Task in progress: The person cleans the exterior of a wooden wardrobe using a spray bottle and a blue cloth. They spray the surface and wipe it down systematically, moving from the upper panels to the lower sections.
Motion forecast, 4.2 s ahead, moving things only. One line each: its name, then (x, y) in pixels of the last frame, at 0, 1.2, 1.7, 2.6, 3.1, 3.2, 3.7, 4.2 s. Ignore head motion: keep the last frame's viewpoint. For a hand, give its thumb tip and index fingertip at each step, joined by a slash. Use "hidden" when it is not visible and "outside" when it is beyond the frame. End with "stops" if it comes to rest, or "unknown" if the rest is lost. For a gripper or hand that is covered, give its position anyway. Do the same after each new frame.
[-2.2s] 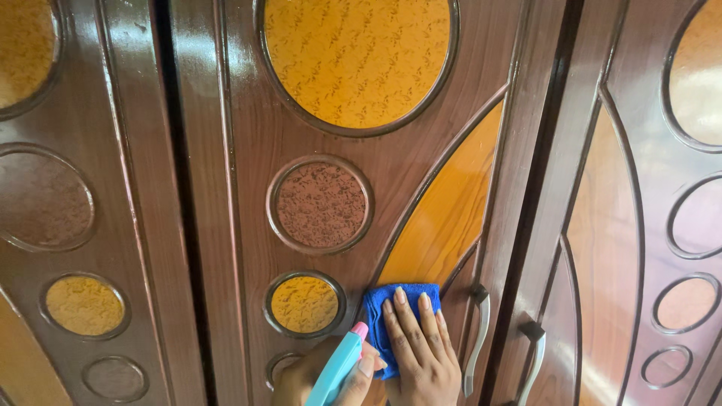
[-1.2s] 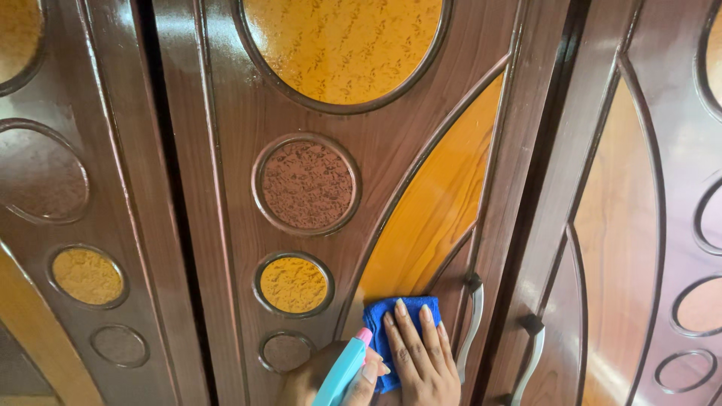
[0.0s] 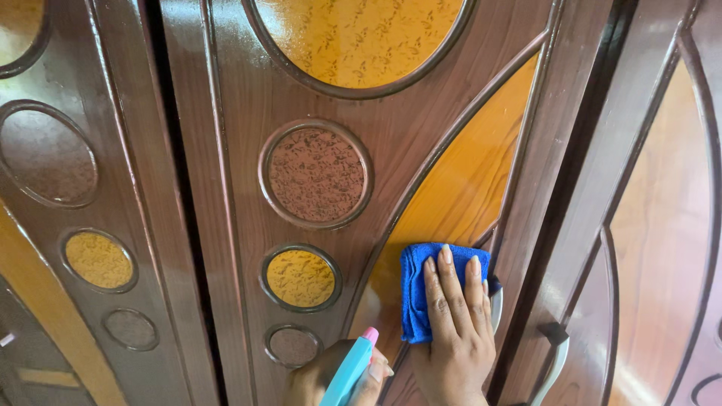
spray bottle with blue head and pink nozzle: (349, 373) (326, 381) (340, 383) (336, 400) outside outside outside outside
folded blue cloth: (440, 288) (438, 302) (440, 299) (414, 334) (414, 366) (415, 371) (416, 373) (423, 372)
left hand: (377, 359)/(374, 370) (357, 363)/(361, 371) (376, 363)/(379, 363) (364, 388)/(364, 366) (366, 387)/(369, 363) (371, 387)/(374, 374) (378, 401)/(379, 393) (362, 405)/(367, 403)
right hand: (421, 308)/(431, 264) (416, 314)/(429, 278) (422, 314)/(430, 271) (397, 355)/(402, 311) (400, 387)/(402, 346) (401, 391)/(402, 351) (394, 391)/(403, 356) (402, 391)/(410, 355)

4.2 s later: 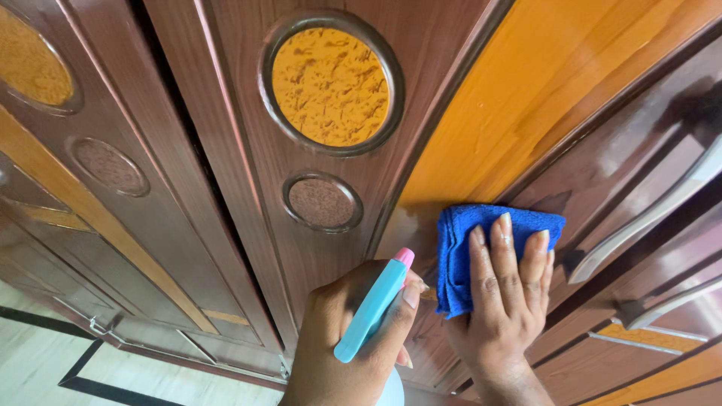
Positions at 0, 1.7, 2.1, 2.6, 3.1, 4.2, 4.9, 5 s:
spray bottle with blue head and pink nozzle: (371, 310) (347, 257) (350, 319) (346, 356) outside outside outside outside
folded blue cloth: (494, 255) (494, 248) (482, 240) (497, 235) (495, 253) (406, 298) (432, 243) (428, 245)
left hand: (415, 289)/(419, 286) (377, 267)/(394, 237) (373, 273)/(391, 247) (376, 300)/(388, 284) (379, 365)/(382, 344) outside/(361, 405) (327, 405)/(332, 389) (323, 397)/(328, 383)
right hand: (459, 273)/(479, 233) (481, 257)/(499, 227) (487, 257)/(490, 227) (493, 261)/(486, 230) (497, 279)/(480, 242) (418, 316)/(383, 293) (453, 267)/(411, 231) (444, 268)/(404, 230)

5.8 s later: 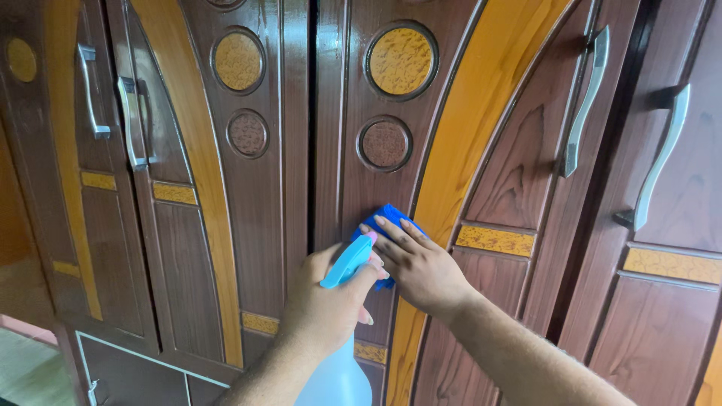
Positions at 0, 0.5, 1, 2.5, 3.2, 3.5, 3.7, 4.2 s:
spray bottle with blue head and pink nozzle: (341, 359) (367, 371) (385, 367) (452, 346) (477, 275) (474, 274) (459, 369) (448, 400)
folded blue cloth: (387, 239) (433, 239) (504, 190) (524, 210) (530, 292) (544, 246) (550, 227) (534, 271)
left hand: (377, 263)/(379, 262) (406, 273)/(410, 281) (431, 267)/(432, 274) (496, 262)/(497, 264) (516, 277)/(511, 257) (512, 275)/(508, 276) (507, 277)/(504, 286) (495, 301)/(496, 308)
right hand: (390, 273)/(366, 239) (447, 266)/(418, 234) (514, 219)/(491, 171) (533, 239)/(513, 192) (538, 317)/(518, 276) (543, 278)/(533, 227) (539, 258)/(538, 205) (531, 297)/(524, 251)

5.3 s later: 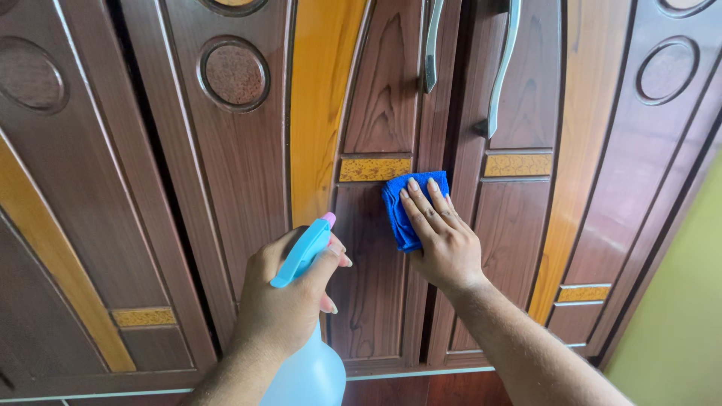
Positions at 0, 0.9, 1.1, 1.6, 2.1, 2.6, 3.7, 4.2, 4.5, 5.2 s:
spray bottle with blue head and pink nozzle: (305, 352) (310, 367) (316, 369) (307, 366) (266, 332) (234, 321) (201, 353) (214, 359) (239, 363) (285, 379)
folded blue cloth: (414, 206) (416, 206) (416, 205) (416, 205) (404, 172) (391, 147) (339, 188) (397, 118) (396, 128) (379, 199)
left hand: (336, 247)/(342, 251) (339, 256)/(344, 262) (344, 257)/(348, 261) (342, 247)/(348, 252) (300, 208)/(310, 212) (272, 202)/(279, 208) (233, 228)/(244, 226) (239, 244)/(249, 243) (267, 251)/(272, 254) (307, 276)/(314, 275)
right hand: (411, 233)/(404, 191) (409, 229)/(405, 190) (410, 232)/(404, 189) (417, 229)/(403, 189) (416, 202)/(389, 159) (384, 177)/(375, 133) (359, 218)/(318, 182) (412, 150)/(387, 100) (395, 149)/(383, 109) (377, 231)/(364, 187)

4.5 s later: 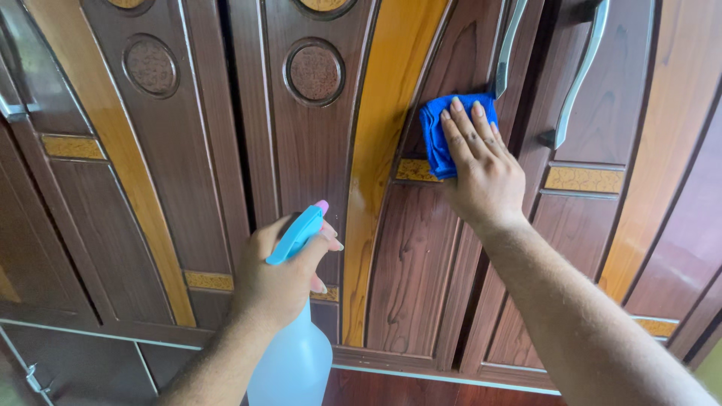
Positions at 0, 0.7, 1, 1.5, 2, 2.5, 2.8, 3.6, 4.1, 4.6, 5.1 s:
spray bottle with blue head and pink nozzle: (294, 329) (331, 352) (342, 363) (332, 376) (319, 370) (286, 326) (282, 334) (268, 351) (263, 352) (253, 350) (248, 350)
folded blue cloth: (457, 133) (431, 200) (429, 209) (428, 212) (431, 209) (434, 205) (432, 205) (430, 229) (404, 229) (367, 232) (312, 288)
left hand: (328, 235)/(330, 238) (359, 263)/(364, 263) (366, 270)/(364, 260) (351, 287)/(344, 268) (335, 295)/(337, 298) (307, 313)/(314, 304) (302, 320)/(304, 305) (290, 334)/(292, 326) (284, 335)/(290, 341) (273, 331)/(277, 324) (269, 332)/(271, 320)
right hand: (453, 153)/(446, 113) (426, 231)/(418, 187) (427, 235)/(416, 193) (424, 232)/(415, 197) (426, 229)/(417, 195) (435, 226)/(423, 197) (436, 228)/(425, 196) (440, 244)/(431, 218) (414, 247)/(405, 215) (360, 247)/(354, 223) (309, 312)/(291, 285)

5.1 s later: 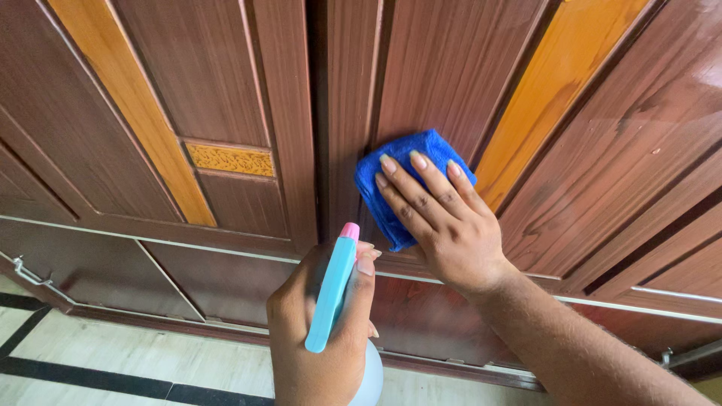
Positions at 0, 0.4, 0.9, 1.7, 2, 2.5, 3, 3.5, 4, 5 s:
spray bottle with blue head and pink nozzle: (332, 291) (343, 294) (337, 289) (337, 288) (348, 289) (379, 293) (381, 294) (388, 289) (401, 287) (462, 296)
folded blue cloth: (412, 184) (427, 215) (462, 135) (381, 189) (394, 227) (419, 246) (458, 168) (447, 196) (449, 246) (561, 174)
left hand: (368, 262)/(364, 239) (380, 259)/(380, 252) (373, 262)/(373, 254) (372, 259)/(369, 242) (384, 262)/(379, 238) (411, 268)/(406, 241) (417, 264)/(417, 262) (421, 262)/(417, 251) (433, 265)/(428, 247) (491, 275)/(485, 279)
right hand: (401, 220)/(380, 176) (425, 250)/(404, 205) (455, 183)/(437, 124) (370, 233)/(350, 185) (404, 265)/(379, 235) (425, 284)/(403, 259) (459, 206)/(433, 157) (434, 229)/(424, 183) (448, 280)/(426, 244) (536, 202)/(550, 153)

